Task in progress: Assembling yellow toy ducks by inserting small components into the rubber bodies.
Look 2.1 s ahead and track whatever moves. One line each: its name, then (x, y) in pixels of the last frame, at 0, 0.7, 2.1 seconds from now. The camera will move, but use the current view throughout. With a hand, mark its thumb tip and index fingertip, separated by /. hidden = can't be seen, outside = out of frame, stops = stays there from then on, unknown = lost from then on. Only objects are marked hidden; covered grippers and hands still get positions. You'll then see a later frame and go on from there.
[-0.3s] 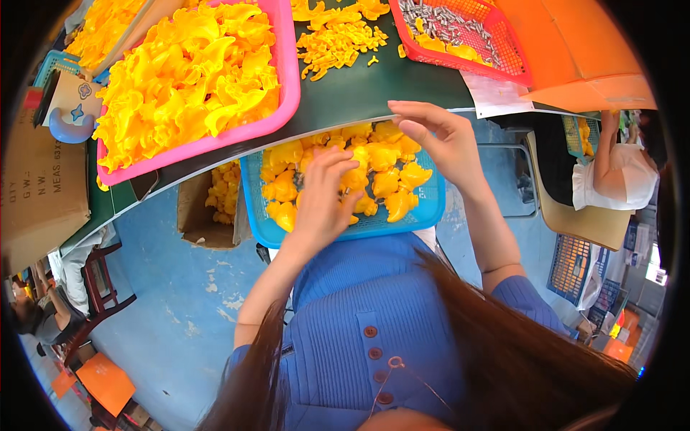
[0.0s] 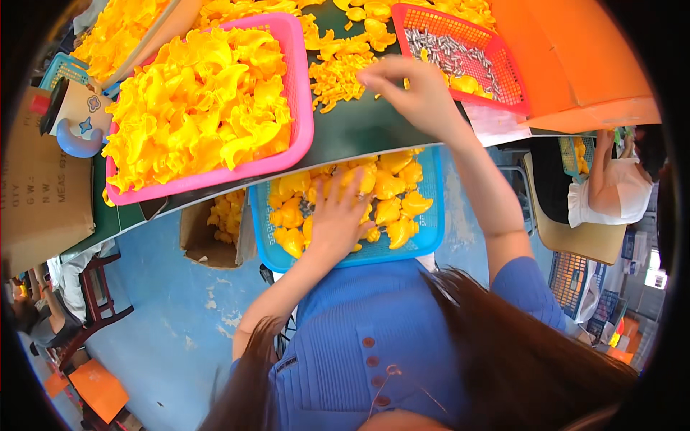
left hand: (371, 228)/(376, 201) (371, 240)/(366, 196) (302, 187)/(330, 161)
right hand: (366, 84)/(367, 76) outside (366, 102)/(363, 88)

